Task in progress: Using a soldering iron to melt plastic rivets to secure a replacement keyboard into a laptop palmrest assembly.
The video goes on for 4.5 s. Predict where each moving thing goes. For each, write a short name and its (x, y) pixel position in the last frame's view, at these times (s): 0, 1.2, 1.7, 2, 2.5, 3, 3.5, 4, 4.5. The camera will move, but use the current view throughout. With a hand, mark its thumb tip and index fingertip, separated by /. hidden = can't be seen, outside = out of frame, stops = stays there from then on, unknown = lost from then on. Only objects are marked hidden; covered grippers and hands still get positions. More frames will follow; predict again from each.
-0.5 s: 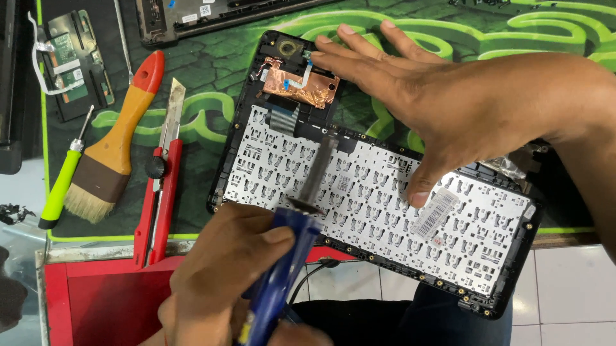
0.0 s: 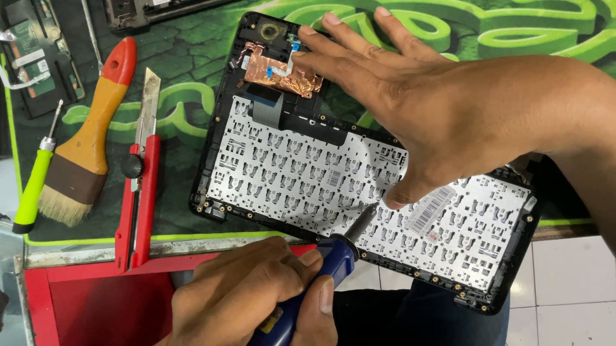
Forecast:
blue-handled soldering iron: (329, 261) (281, 266) (355, 254) (302, 283) (319, 274) (332, 277) (336, 278) (155, 247) (331, 316)
left hand: (317, 265)/(316, 289) (303, 326)/(290, 290) (403, 309)/(374, 278) (347, 326)/(326, 313) (310, 293)/(305, 290) (329, 295)/(322, 296) (334, 293)/(328, 292) (158, 243)/(235, 275) (323, 328)/(315, 320)
right hand: (394, 216)/(292, 57) (394, 216)/(295, 63) (389, 220)/(298, 60) (394, 217)/(296, 57) (388, 220)/(288, 68) (389, 225)/(290, 72) (382, 229)/(288, 69) (379, 228)/(291, 74) (379, 220)/(293, 63)

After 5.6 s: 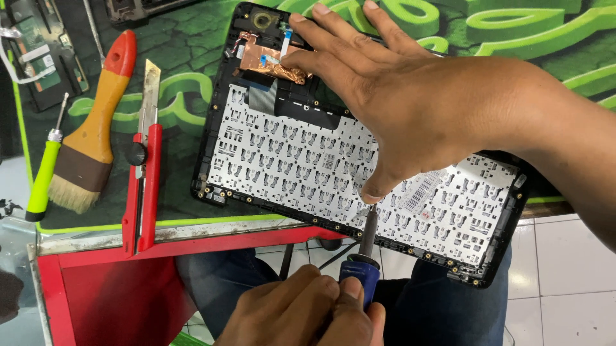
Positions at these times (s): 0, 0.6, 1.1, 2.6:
blue-handled soldering iron: (358, 276) (275, 298) (254, 234) (261, 269)
left hand: (364, 296)/(348, 309) (247, 309)/(259, 328) (303, 281)/(267, 264) (253, 273)/(234, 290)
right hand: (377, 209)/(287, 59) (377, 207)/(283, 67) (372, 200)/(284, 63) (361, 257)/(330, 216)

